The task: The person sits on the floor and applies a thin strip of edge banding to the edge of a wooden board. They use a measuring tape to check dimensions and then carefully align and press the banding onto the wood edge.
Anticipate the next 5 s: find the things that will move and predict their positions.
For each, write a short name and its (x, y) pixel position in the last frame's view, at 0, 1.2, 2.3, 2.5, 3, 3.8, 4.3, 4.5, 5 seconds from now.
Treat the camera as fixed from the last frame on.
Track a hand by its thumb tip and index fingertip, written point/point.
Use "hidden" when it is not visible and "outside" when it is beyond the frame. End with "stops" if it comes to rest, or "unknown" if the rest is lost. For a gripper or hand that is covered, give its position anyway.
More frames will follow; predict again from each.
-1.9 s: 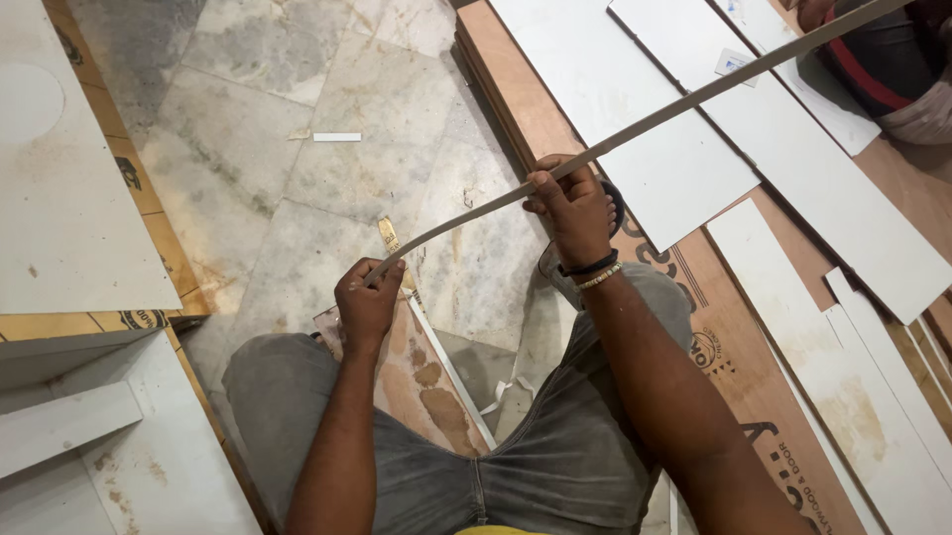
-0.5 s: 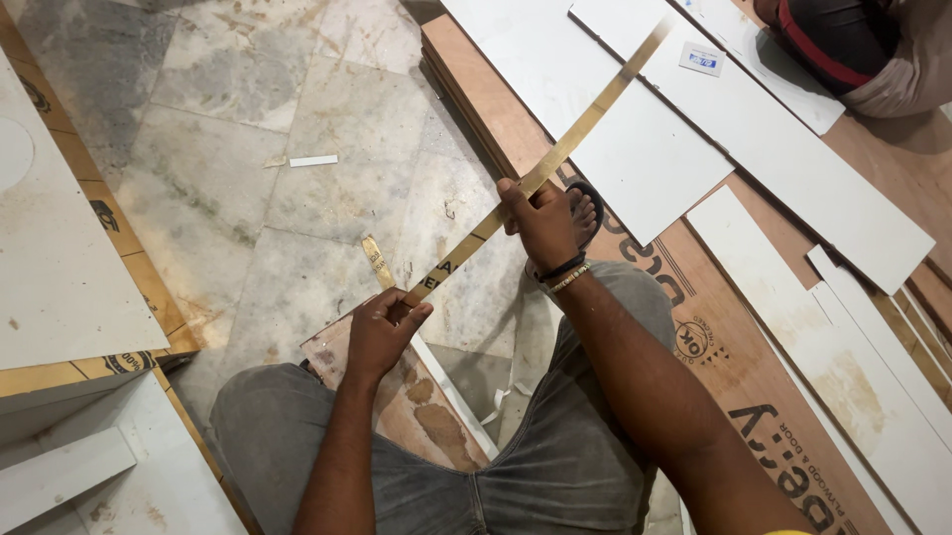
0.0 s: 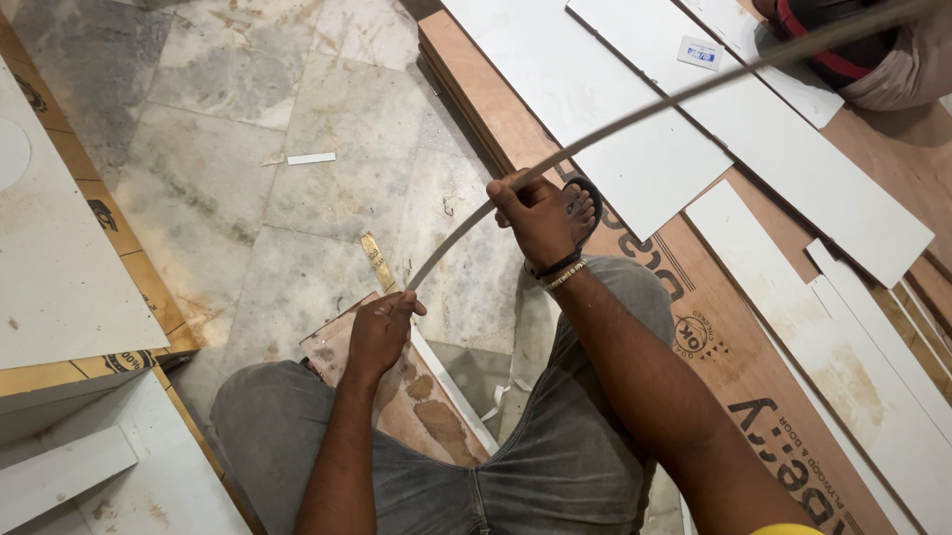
long gold and white edge banding strip: (553, 160) (531, 159) (530, 150) (548, 148) (541, 142) (518, 144) (511, 144) (501, 146) (507, 152)
left hand: (412, 293)/(421, 315) (430, 303)/(428, 316) (425, 297)/(422, 329) (421, 300)/(418, 330) (430, 300)/(428, 329) (433, 289)/(433, 276) (430, 289)/(444, 285) stops
right hand: (490, 184)/(495, 191) (489, 185)/(493, 194) (500, 174)/(497, 184) (540, 155)/(538, 167) (530, 167)/(526, 166) (482, 194)/(473, 183) (484, 192)/(474, 184) (493, 181)/(483, 171) (487, 190)/(482, 175)

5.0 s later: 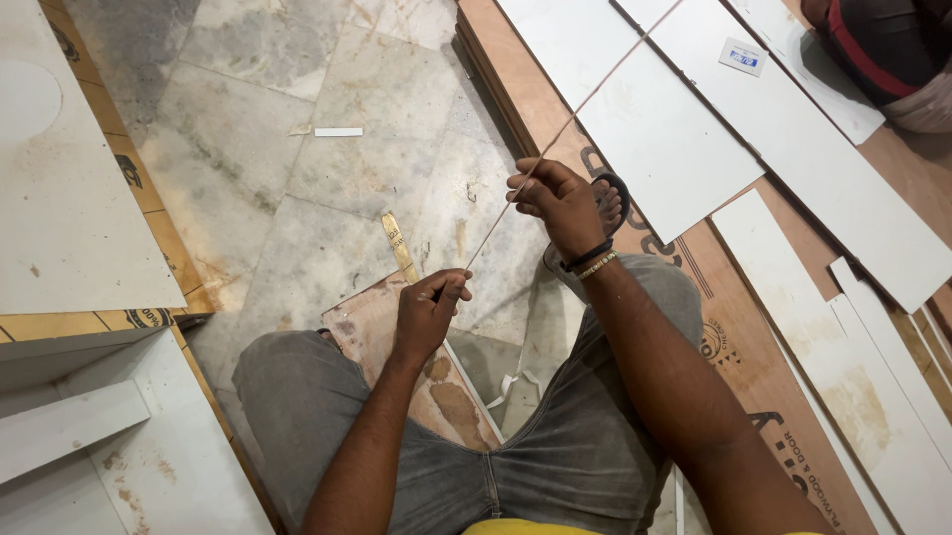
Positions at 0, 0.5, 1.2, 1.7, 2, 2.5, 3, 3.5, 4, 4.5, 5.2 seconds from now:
long gold and white edge banding strip: (550, 146) (554, 144) (551, 144) (544, 145) (542, 144) (549, 146) (561, 132) (595, 138) (598, 144) (623, 173) (608, 140)
left hand: (462, 277)/(469, 273) (463, 278)/(468, 274) (467, 282)/(473, 276) (477, 288)/(473, 272) (479, 288)/(472, 274) (489, 300)/(486, 294) (491, 303)/(481, 298) (480, 317)/(468, 319) (429, 319)/(428, 316) (426, 247)/(413, 234) (453, 256)/(444, 239)
right hand: (525, 182)/(521, 166) (530, 177)/(519, 168) (526, 177)/(519, 169) (537, 177)/(514, 162) (540, 173)/(519, 162) (551, 167)/(539, 167) (551, 162)/(544, 176) (564, 166)/(558, 164) (579, 161)/(569, 156) (600, 165)/(588, 159) (601, 118)/(597, 119)

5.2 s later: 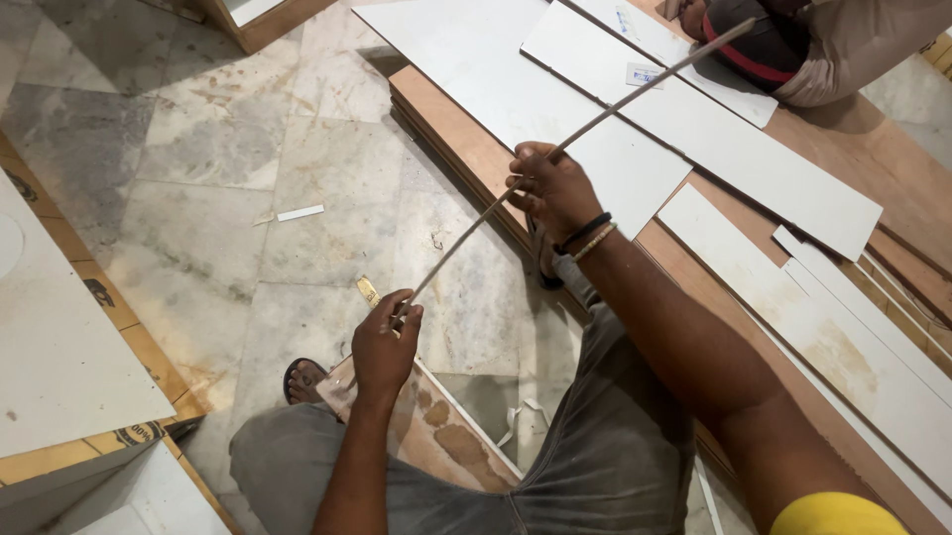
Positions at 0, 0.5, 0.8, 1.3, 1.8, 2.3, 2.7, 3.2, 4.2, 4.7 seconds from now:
long gold and white edge banding strip: (535, 171) (524, 188) (531, 185) (518, 196) (501, 216) (497, 223) (497, 225) (483, 234) (504, 210) (379, 296)
left hand: (420, 307)/(408, 293) (430, 314)/(424, 310) (445, 326)/(446, 318) (419, 313)/(411, 309) (413, 312)/(396, 293) (404, 312)/(388, 298) (412, 315)/(395, 302) (370, 311)/(361, 305) (387, 316)/(342, 288) (333, 355)/(324, 352)
right hand: (523, 153)/(522, 155) (507, 197)/(500, 192) (509, 198)/(499, 197) (506, 202)/(492, 205) (508, 203)/(495, 188) (539, 183)/(528, 181) (540, 181)/(527, 182) (561, 169)/(539, 176) (561, 185)/(551, 164) (395, 297)/(381, 288)

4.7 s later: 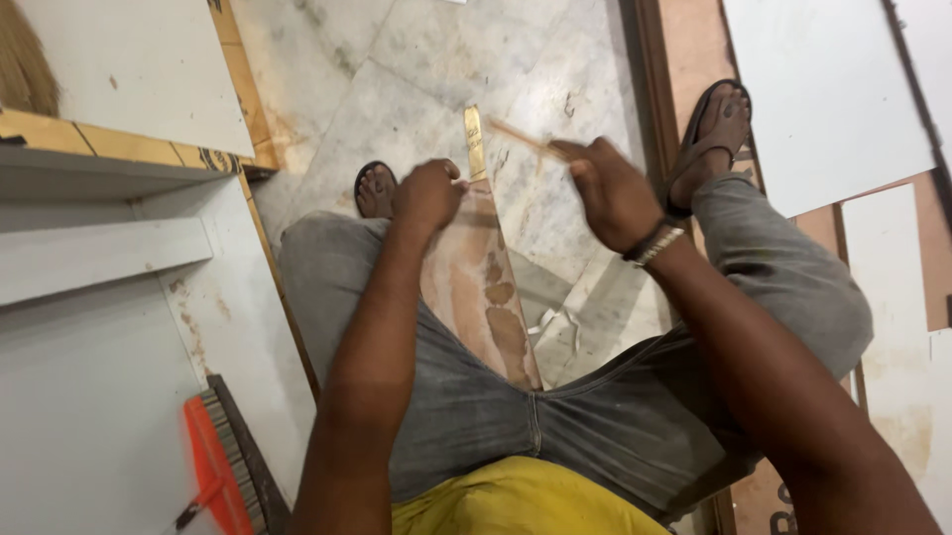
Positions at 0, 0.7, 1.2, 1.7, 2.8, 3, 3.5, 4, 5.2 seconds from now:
long gold and white edge banding strip: (558, 152) (526, 261) (546, 242) (551, 237) (562, 247) (563, 248) (568, 234) (573, 223) (536, 250)
left hand: (464, 182)/(457, 173) (490, 197)/(482, 195) (481, 187)/(483, 185) (484, 196)/(477, 197) (492, 195)/(481, 196) (493, 194)/(480, 198) (496, 193)/(480, 195) (491, 208)/(476, 197) (489, 199)/(480, 198)
right hand: (577, 163)/(562, 143) (513, 242)/(512, 267) (529, 225)/(531, 248) (532, 217)/(535, 241) (538, 226)/(542, 253) (539, 226)/(543, 252) (530, 225)/(532, 212) (527, 223)/(510, 201) (516, 238)/(500, 210)

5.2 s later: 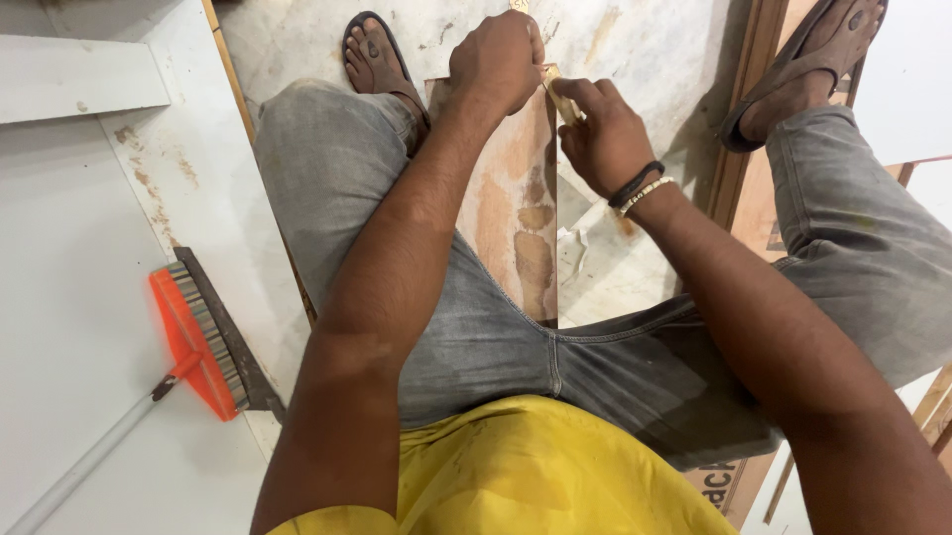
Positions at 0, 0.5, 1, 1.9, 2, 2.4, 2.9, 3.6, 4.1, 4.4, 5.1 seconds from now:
long gold and white edge banding strip: (588, 149) (562, 166) (560, 191) (553, 196) (547, 196) (555, 193) (568, 183) (637, 113) (656, 130) (657, 89) (655, 83)
left hand: (543, 72)/(534, 67) (542, 67)/(532, 70) (538, 56)/(536, 62) (556, 66)/(538, 65) (551, 63)/(535, 61) (536, 56)/(527, 55) (546, 41)/(525, 43) (474, 80)/(456, 65) (470, 96)/(443, 63) (466, 81)/(434, 53) (485, 61)/(439, 42)
right hand: (568, 128)/(557, 86) (557, 124)/(571, 94) (553, 111)/(565, 115) (550, 119)/(562, 133) (543, 130)/(557, 142) (555, 118)/(552, 124) (558, 114)/(551, 128) (571, 102)/(588, 106) (588, 119)/(613, 130) (574, 89)/(597, 87) (575, 79)/(591, 80)

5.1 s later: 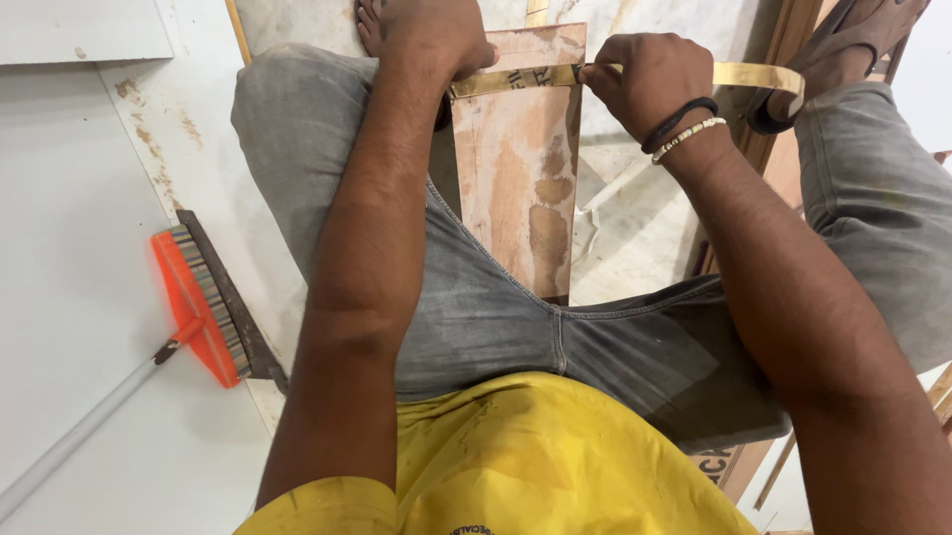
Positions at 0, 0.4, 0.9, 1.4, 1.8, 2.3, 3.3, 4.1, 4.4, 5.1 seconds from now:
long gold and white edge banding strip: (669, 73) (674, 69) (673, 69) (682, 76) (680, 63) (675, 55) (662, 55) (651, 55) (646, 56) (643, 57)
left hand: (497, 51)/(451, 32) (492, 30)/(449, 29) (490, 30)/(454, 56) (496, 25)/outside (540, 57)/(524, 23) (531, 69)/(518, 25) (517, 72)/(508, 32) (457, 80)/(382, 16) (456, 82)/(380, 22) (450, 84)/(378, 16)
right hand: (588, 69)/(604, 70) (584, 66)/(601, 67) (584, 68)/(602, 71) (587, 71)/(603, 73) (588, 58)/(607, 61) (594, 63)/(610, 38) (568, 65)/(544, 86) (554, 61)/(551, 81) (564, 62)/(562, 74) (558, 61)/(558, 78)

